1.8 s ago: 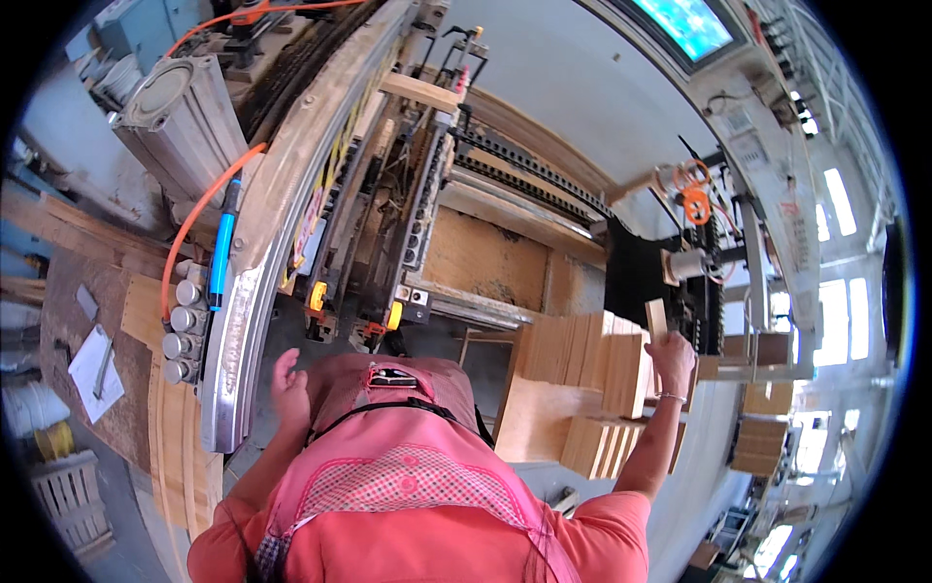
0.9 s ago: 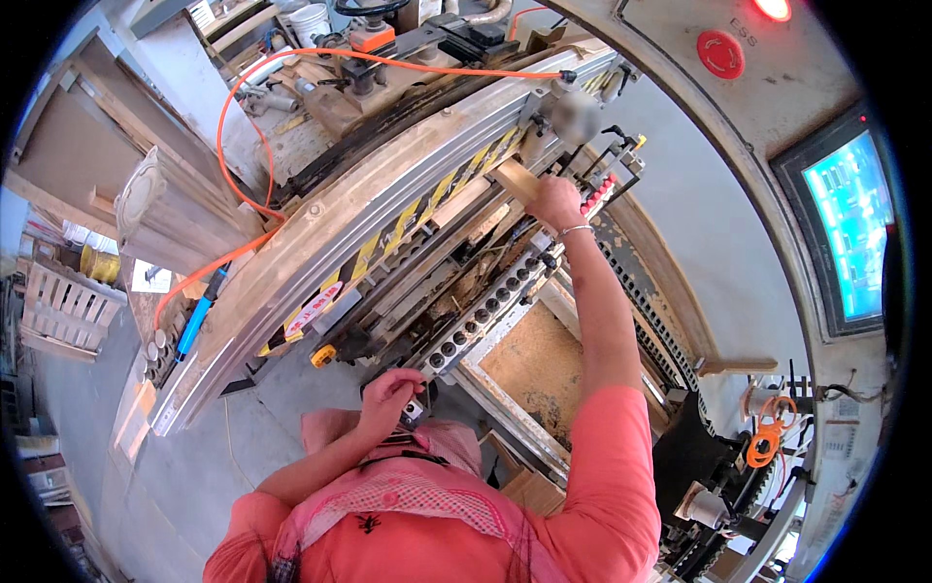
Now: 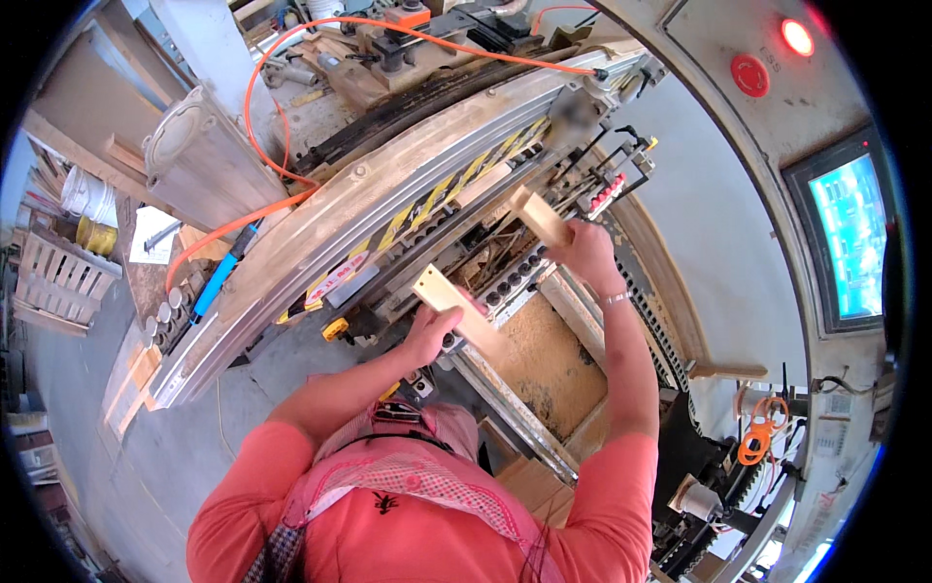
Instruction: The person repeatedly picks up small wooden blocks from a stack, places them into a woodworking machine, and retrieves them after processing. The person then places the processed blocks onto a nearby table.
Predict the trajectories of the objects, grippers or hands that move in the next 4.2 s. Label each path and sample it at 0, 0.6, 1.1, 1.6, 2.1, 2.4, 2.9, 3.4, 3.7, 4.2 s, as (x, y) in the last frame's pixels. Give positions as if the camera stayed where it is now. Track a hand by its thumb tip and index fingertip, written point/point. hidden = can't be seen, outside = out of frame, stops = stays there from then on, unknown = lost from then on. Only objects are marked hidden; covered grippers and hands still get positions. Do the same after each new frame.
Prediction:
small wooden block: (457, 310) (440, 328) (438, 327) (442, 326) stops
small wooden block: (546, 222) (542, 178) stops
left hand: (459, 312)/(469, 303) (446, 315)/(450, 324) (442, 316)/(447, 323) (450, 317)/(454, 326) (448, 314)/(455, 326) (444, 314)/(452, 320) (449, 313)/(456, 323) (461, 316)/(462, 331) stops
right hand: (550, 254)/(563, 237) (541, 195)/(555, 188) (537, 194)/(552, 190) (532, 187)/(547, 183) stops

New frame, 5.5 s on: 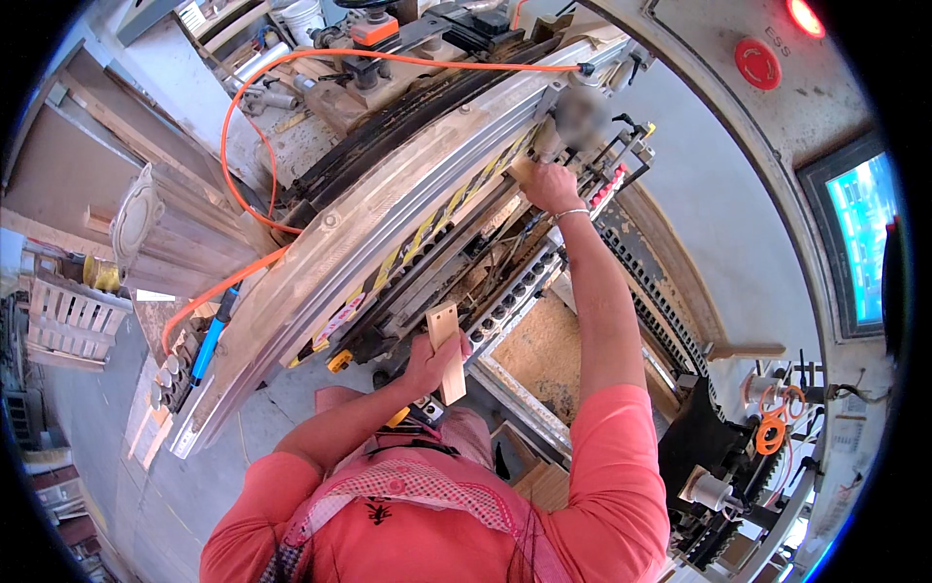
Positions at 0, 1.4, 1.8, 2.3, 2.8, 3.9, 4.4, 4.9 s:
small wooden block: (446, 353) (444, 353) (442, 353) (444, 354) (449, 354) (226, 338) (237, 302) (243, 299)
small wooden block: (536, 176) (530, 183) (530, 183) (531, 184) (527, 185) (524, 215) stops
left hand: (457, 337)/(463, 351) (454, 336)/(461, 350) (452, 336)/(460, 349) (452, 338)/(460, 349) (459, 340)/(464, 351) (207, 329)/(217, 327) (223, 294)/(229, 297) (229, 292)/(228, 294)
right hand: (525, 186)/(540, 179) (522, 190)/(527, 185) (520, 190)/(524, 185) (522, 190)/(524, 185) (518, 191)/(526, 187) (517, 296)/(526, 279) (518, 428)/(526, 414) (524, 465)/(536, 453)

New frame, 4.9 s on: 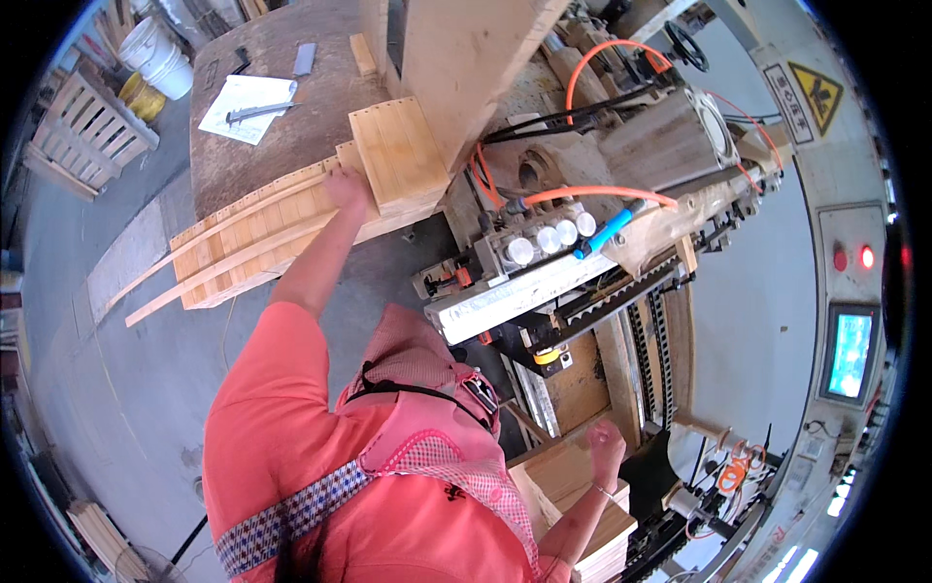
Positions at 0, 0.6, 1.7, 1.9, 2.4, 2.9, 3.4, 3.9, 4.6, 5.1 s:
small wooden block: (686, 254) (686, 254) (686, 254) (686, 254) (686, 254) (686, 254) (700, 247) (636, 312) (621, 322) (622, 322)
small wooden block: hidden hidden hidden (603, 540) (665, 481) (683, 235) (686, 241) (675, 260) (667, 227) (667, 221)
left hand: (347, 165)/(340, 166) (349, 127)/(353, 117) (324, 148)/(322, 132) (333, 209)/(332, 193) (415, 323)/(428, 306) (548, 343)/(557, 335) (596, 320)/(598, 301) (618, 324)/(619, 313) (603, 335)/(604, 323) (605, 334)/(604, 320)
right hand: (591, 430)/(600, 423) (587, 437)/(595, 430) (620, 510)/(629, 517) (600, 532)/(602, 546) (645, 485)/(655, 496) (672, 251)/(686, 252) (678, 261)/(688, 255) (671, 289)/(679, 282) (661, 241)/(672, 240) (661, 235)/(670, 236)

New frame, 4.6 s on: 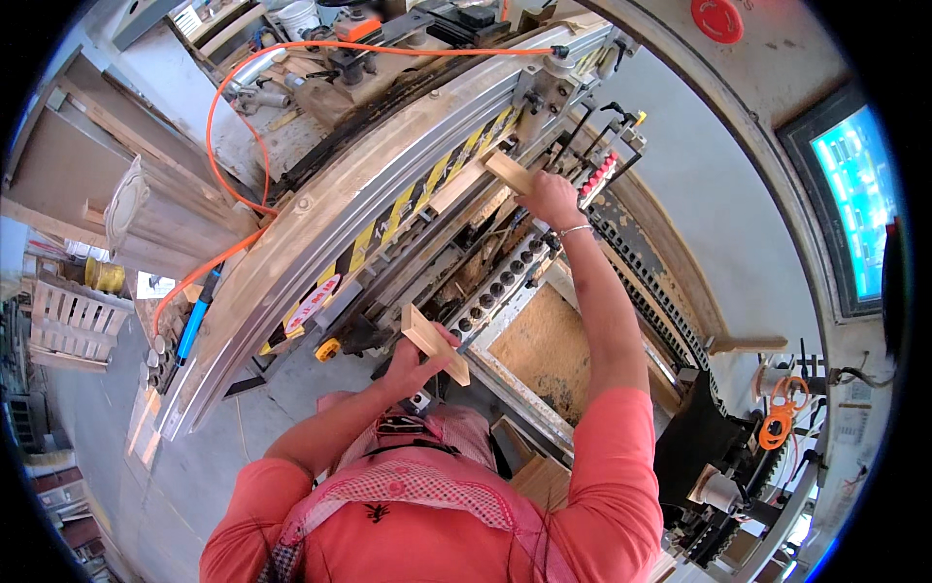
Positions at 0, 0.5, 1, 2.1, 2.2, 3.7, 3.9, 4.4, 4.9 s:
left hand: (448, 359)/(450, 342) (447, 358)/(448, 340) (449, 361)/(450, 341) (452, 360)/(453, 341) (452, 360)/(452, 342) (456, 339)/(453, 330) stops
right hand: (518, 200)/(538, 188) (515, 192)/(533, 184) (508, 186)/(528, 180) (506, 186)/(527, 182) (506, 186)/(527, 182) (506, 183)/(529, 173) stops

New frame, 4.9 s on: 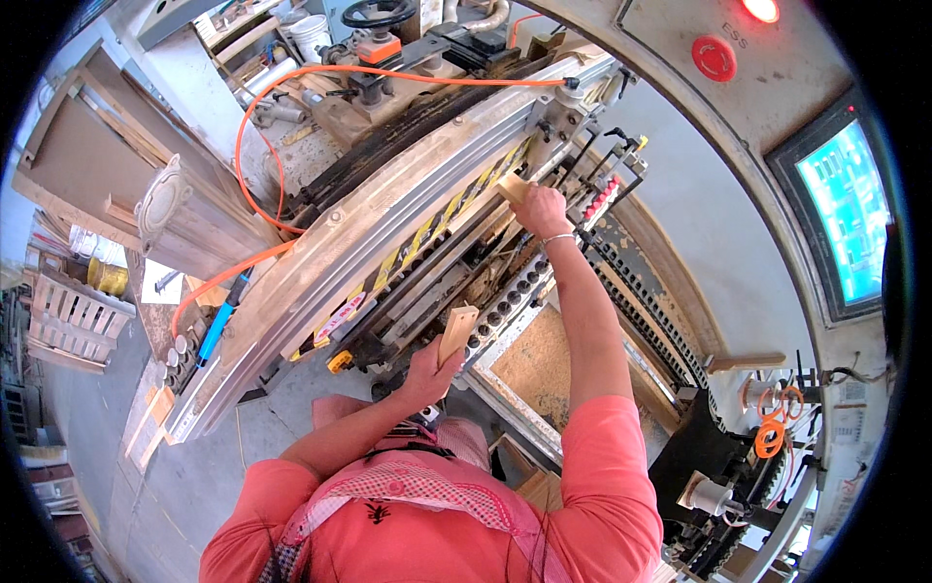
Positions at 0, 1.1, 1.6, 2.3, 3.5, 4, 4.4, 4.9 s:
small wooden block: (453, 344) (450, 349) (449, 349) (326, 411) (246, 304) hidden hidden hidden
small wooden block: hidden hidden hidden hidden hidden hidden (599, 566) (644, 492)
left hand: (461, 353)/(458, 350) (459, 355)/(455, 349) (458, 357)/(455, 348) (326, 414)/(330, 411) (234, 299)/(240, 303) (214, 294)/(218, 286) (256, 363)/(249, 347) (319, 398)/(326, 378)
right hand: (510, 206)/(532, 197) (521, 203)/(541, 195) (520, 200)/(538, 194) (525, 194)/(547, 190) (544, 433)/(559, 421) (617, 536)/(633, 541) (582, 560)/(596, 571) (618, 509)/(638, 513)

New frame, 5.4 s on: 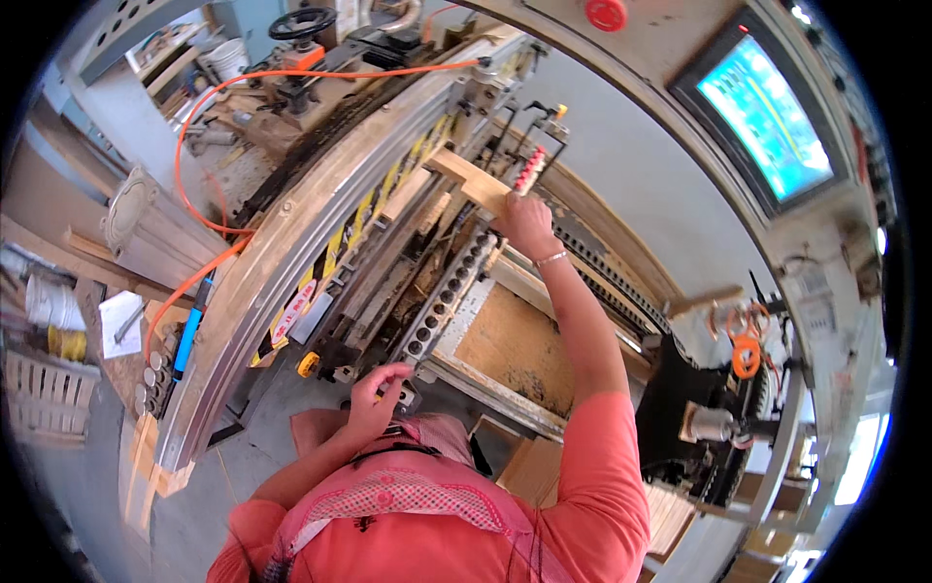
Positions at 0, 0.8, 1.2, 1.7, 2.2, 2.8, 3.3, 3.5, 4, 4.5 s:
small wooden block: (460, 168) (451, 235) (406, 311) (413, 323) stops
small wooden block: (492, 195) (467, 229) (475, 193) (463, 174) (458, 172) (454, 169) (455, 168) (458, 170) (463, 171) (467, 170)
left hand: (396, 382)/(404, 371) (424, 317)/(423, 298) (422, 320)/(425, 309) (425, 337)/(427, 328) (421, 336)/(423, 326) (423, 337)/(424, 326) (424, 337)/(424, 324) (421, 336)/(420, 318) (415, 327)/(428, 319) (416, 325)/(433, 320)
right hand: (495, 224)/(513, 210) (478, 259)/(482, 240) (483, 221)/(492, 204) (465, 190)/(481, 181) (454, 188)/(472, 180) (457, 183)/(466, 177) (455, 181)/(466, 176) (455, 182)/(466, 176) (456, 181)/(473, 171) (457, 184)/(476, 171)

